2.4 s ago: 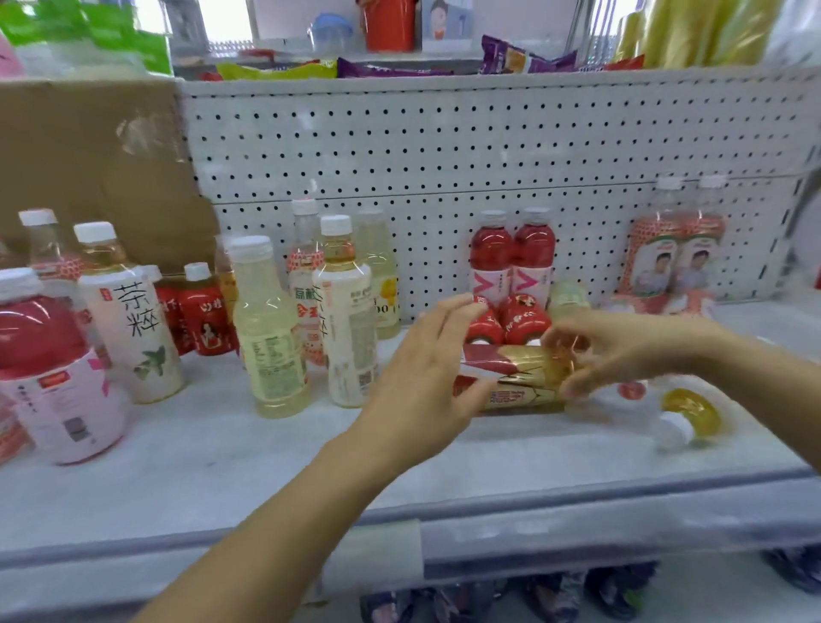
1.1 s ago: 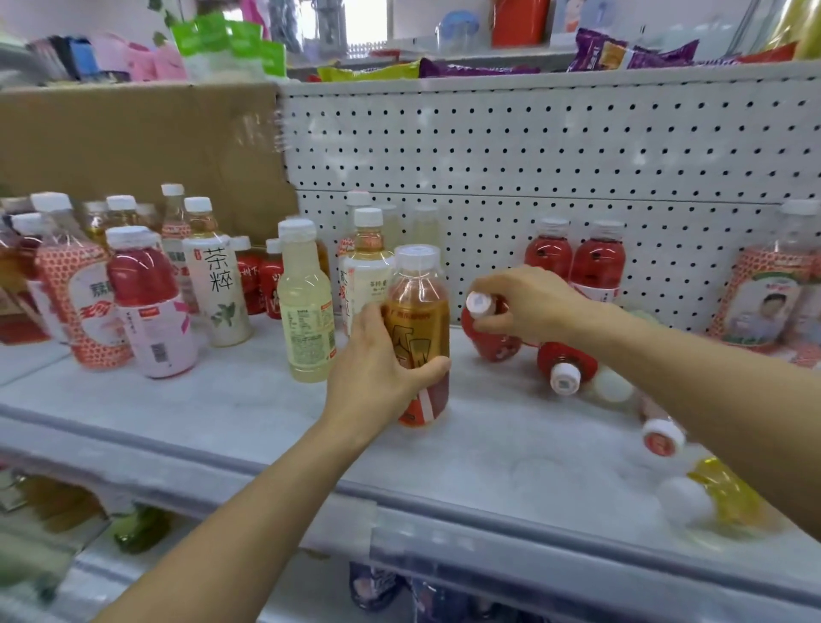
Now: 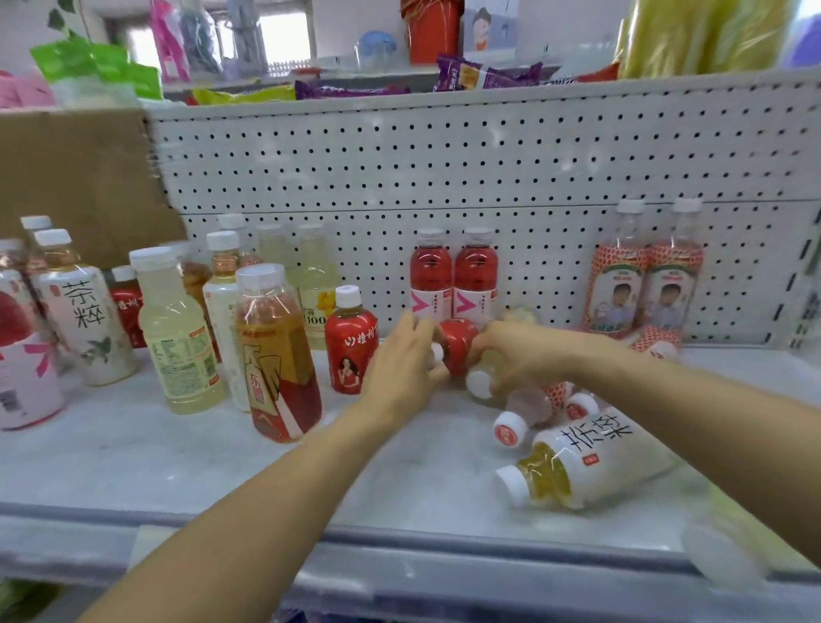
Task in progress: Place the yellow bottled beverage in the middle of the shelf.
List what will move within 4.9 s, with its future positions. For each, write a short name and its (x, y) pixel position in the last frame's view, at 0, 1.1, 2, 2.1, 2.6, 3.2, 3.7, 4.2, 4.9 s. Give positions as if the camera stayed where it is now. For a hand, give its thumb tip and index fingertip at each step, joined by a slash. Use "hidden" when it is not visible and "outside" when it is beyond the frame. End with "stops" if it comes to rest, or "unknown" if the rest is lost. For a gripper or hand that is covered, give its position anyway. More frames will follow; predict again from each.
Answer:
small red bottle with white cap: (453, 347) (436, 342) stops
pale yellow C100 bottle: (500, 357) (533, 297) stops
orange-patterned lychee soda bottle: (536, 405) (536, 405) (539, 354) (529, 332) (492, 327) (513, 322) (586, 317) (587, 278) (587, 278)
orange-patterned lychee soda bottle: (629, 366) (629, 366) (609, 382) (603, 387) (634, 332) (593, 312) (668, 318) (683, 290) (683, 290)
white-label tea bottle: (593, 460) (593, 460) (593, 460) (593, 460) (593, 460) (593, 460) (593, 460) (578, 424) (570, 390)
pale yellow C100 bottle: (744, 537) (744, 537) (744, 537) (744, 537) (744, 537) (744, 537) (744, 537) (740, 507) (752, 396)
left hand: (440, 363)/(436, 338) (444, 304)/(448, 274) (513, 356)/(505, 337) (507, 305)/(502, 293) (534, 223)/(522, 212) (542, 223)/(536, 205) (622, 244)/(606, 197) (570, 484)/(541, 386) (550, 398)/(579, 334)
right hand: (486, 396)/(465, 372) (523, 227)/(542, 228) (614, 406)/(569, 377) (592, 413)/(560, 383) (593, 315)/(578, 294) (588, 246)/(584, 255) (667, 279)/(665, 262) outside/(692, 457) (737, 434)/(708, 376)

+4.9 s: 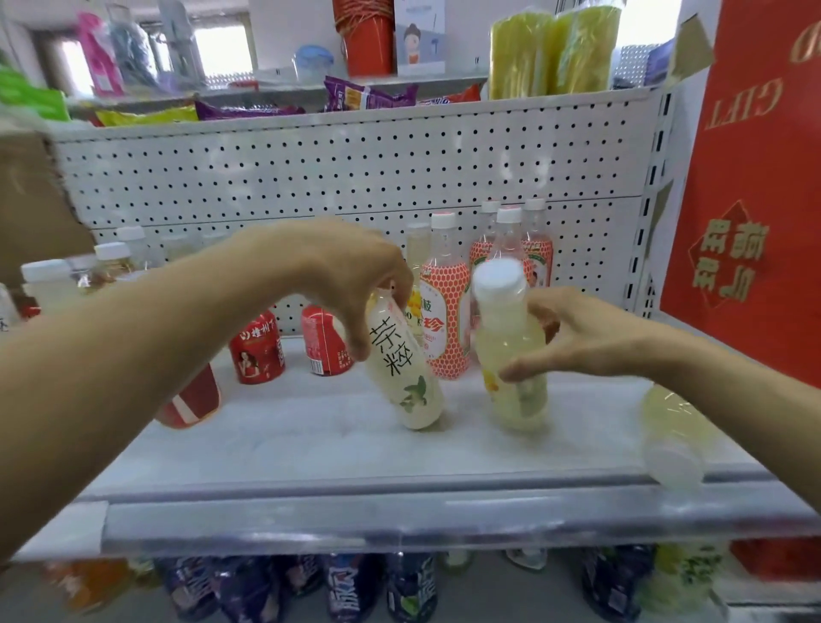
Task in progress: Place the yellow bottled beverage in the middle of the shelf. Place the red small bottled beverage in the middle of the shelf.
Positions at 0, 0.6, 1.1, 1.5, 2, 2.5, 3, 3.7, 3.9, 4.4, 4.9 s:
white-label tea bottle: (400, 357) (425, 336) (419, 332) stops
pale yellow C100 bottle: (511, 347) (483, 339) (488, 343) (488, 343) (488, 343) (477, 339) (474, 345) (178, 363) (133, 361) (67, 381) (68, 366)
pale yellow C100 bottle: (676, 430) (676, 430) (685, 434) (600, 422) (507, 370) (405, 375) (311, 375) outside outside (14, 368) outside
left hand: (367, 361)/(402, 311) (448, 319)/(439, 211) (450, 341)/(394, 286) (487, 422)/(482, 387) (544, 411)/(484, 354) (451, 392)/(399, 353) (358, 385)/(334, 347) (2, 410)/(0, 367) (13, 389)/outside (36, 383)/(14, 351) (3, 372)/outside
right hand: (497, 376)/(490, 336) (476, 349)/(471, 319) (708, 432)/(619, 386) (573, 441)/(531, 379) (479, 339)/(476, 315) (454, 366)/(482, 320) (427, 366)/(467, 341) (107, 389)/(172, 365) (62, 389)/(134, 361) outside/(82, 371) (45, 408)/(80, 361)

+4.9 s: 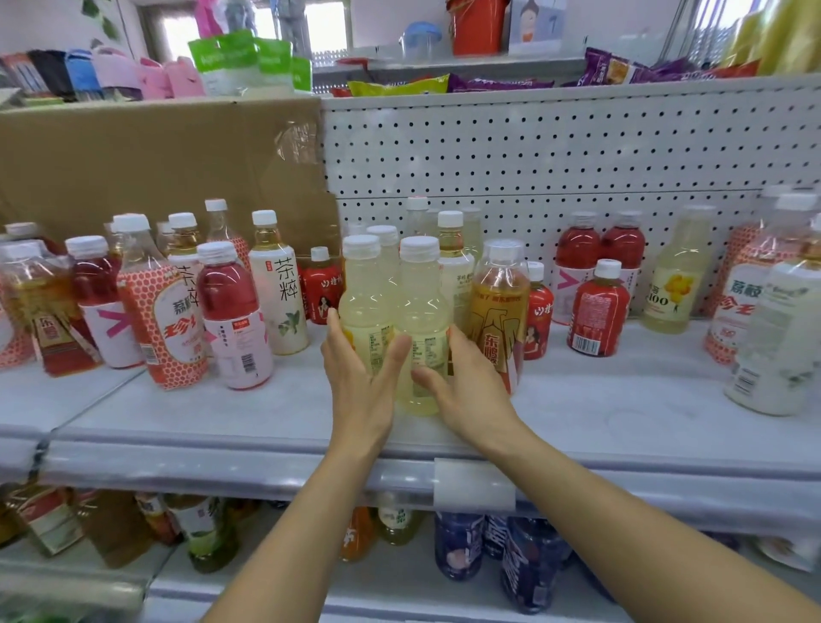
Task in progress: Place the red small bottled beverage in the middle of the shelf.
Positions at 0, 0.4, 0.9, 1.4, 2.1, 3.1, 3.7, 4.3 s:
amber drink bottle with gold and red label: (498, 317) (498, 317) (498, 317) (515, 325) (628, 338) (557, 369) (121, 487) outside
white-label tea bottle: (453, 276) (453, 276) (453, 276) (469, 299) (558, 324) (452, 366) outside outside
left hand: (415, 329)/(338, 298) (435, 346)/(332, 300) (459, 183)/(440, 144) (486, 224)/(481, 220) (586, 262)/(559, 256) (501, 371)/(445, 336) outside outside
right hand: (411, 366)/(425, 324) (498, 315)/(532, 288) (492, 239)/(496, 220) (500, 259)/(499, 231) (613, 321)/(620, 281) (531, 377)/(537, 329) (72, 490)/(141, 432) outside

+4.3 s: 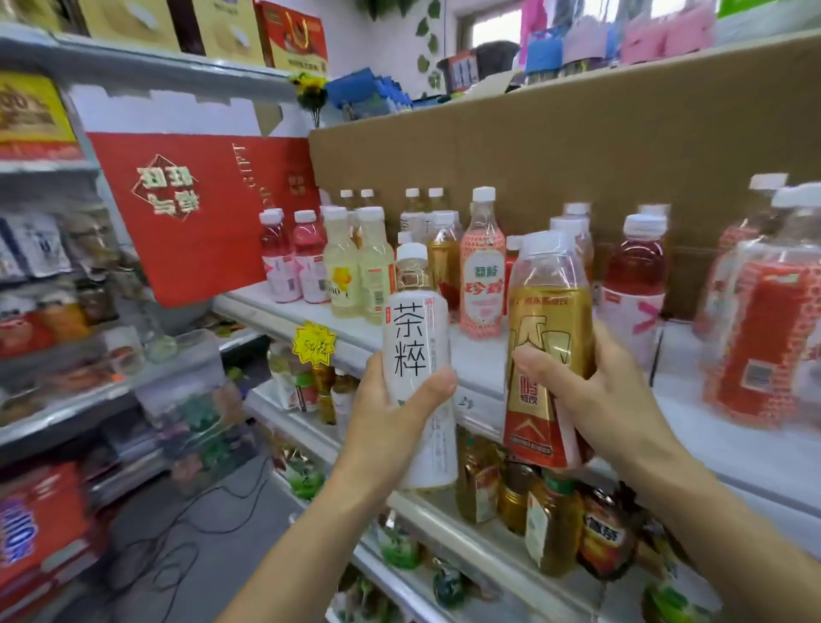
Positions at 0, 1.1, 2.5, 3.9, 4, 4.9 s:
amber drink bottle with gold and red label: (548, 353) (401, 283) (410, 280) stops
white-label tea bottle: (418, 370) (259, 271) (332, 257) (333, 246) stops
pale yellow C100 bottle: (343, 263) (343, 263) (343, 263) (310, 265) (306, 258) (407, 412)
pale yellow C100 bottle: (376, 266) (376, 266) (365, 273) (339, 272) (336, 267) (494, 454)
left hand: (457, 370)/(426, 350) (257, 268)/(265, 259) (335, 277)/(309, 230) (314, 234)/(328, 231) (308, 225)/(322, 223) (427, 329)/(447, 349)
right hand: (526, 352)/(539, 320) (358, 260)/(406, 236) (346, 233)/(366, 207) (323, 238)/(342, 240) (321, 233)/(338, 234) (479, 355)/(499, 373)

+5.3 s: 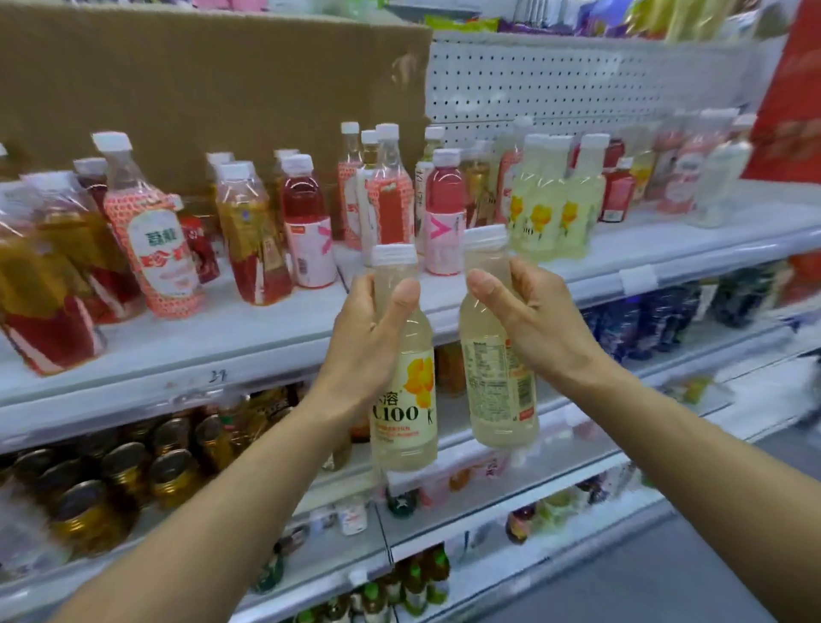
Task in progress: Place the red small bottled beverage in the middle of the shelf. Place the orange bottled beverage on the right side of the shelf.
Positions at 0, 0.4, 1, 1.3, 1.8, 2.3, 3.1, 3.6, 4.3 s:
small red bottle with white cap: hidden hidden (583, 197) (583, 197) (583, 197) (583, 197) (583, 197) (584, 198) (657, 203)
small red bottle with white cap: (617, 191) (617, 191) (617, 191) (617, 191) (617, 191) (617, 191) (617, 191) (616, 193) (677, 200)
pale yellow C100 bottle: (402, 360) (529, 289) (609, 224) (614, 205) (600, 201) (586, 206) (583, 197) stops
pale yellow C100 bottle: (496, 340) (608, 276) (683, 192) (650, 187) (575, 183) (578, 173) stops
left hand: (412, 272)/(407, 282) (548, 211)/(537, 227) (631, 154)/(608, 166) (635, 138)/(604, 156) (619, 146)/(600, 158) (620, 153)/(580, 151) (664, 156)/(644, 128) (597, 178)/(570, 182) (662, 170)/(648, 172)
right hand: (472, 270)/(473, 283) (596, 215)/(587, 230) (680, 142)/(667, 162) (639, 155)/(635, 156) (566, 162)/(568, 139) (591, 205)/(593, 163) (626, 180)/(624, 165) (614, 169)/(609, 168) (678, 172)/(667, 176)

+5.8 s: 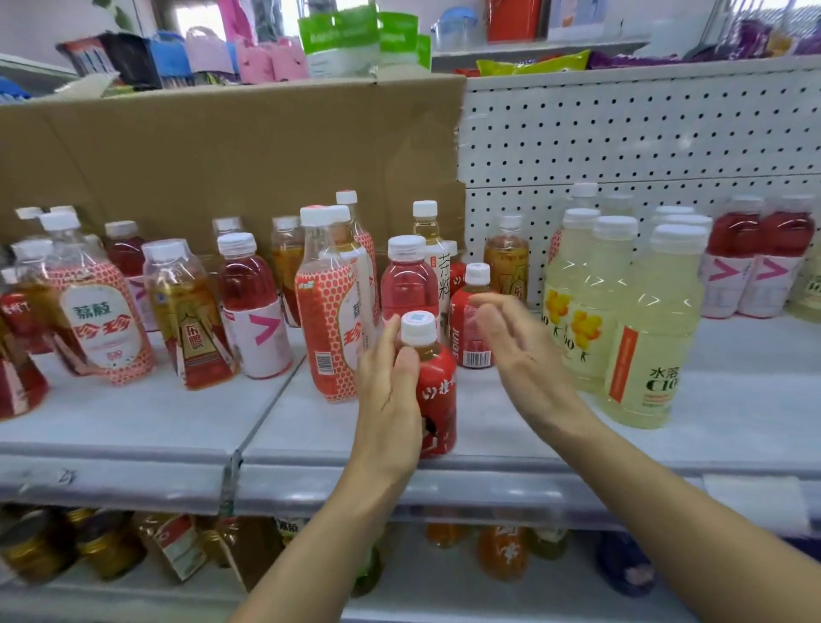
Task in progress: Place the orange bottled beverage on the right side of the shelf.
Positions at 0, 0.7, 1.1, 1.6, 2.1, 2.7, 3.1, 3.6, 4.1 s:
small red bottle with white cap: (427, 385) (465, 337) (457, 340) stops
orange-patterned lychee soda bottle: (330, 308) (328, 304) (297, 317) (232, 324) (235, 329) (231, 325) (224, 323) (224, 321) (388, 401)
orange-patterned lychee soda bottle: (355, 244) (355, 244) (355, 244) (355, 244) (327, 266) (296, 294) (286, 320) (305, 319) (523, 393)
left hand: (414, 329)/(407, 305) (358, 308)/(282, 274) (331, 319)/(271, 279) (246, 332)/(201, 283) (241, 335)/(203, 284) (238, 339)/(205, 289) (232, 337)/(187, 278) (232, 338)/(189, 271) (435, 426)/(363, 326)
right hand: (473, 310)/(466, 301) (463, 328)/(476, 293) (435, 228)/(443, 196) (303, 182)/(324, 153) (304, 219)/(305, 207) (267, 227)/(282, 224) (224, 242)/(271, 200) (241, 328)/(289, 268) (455, 419)/(514, 330)

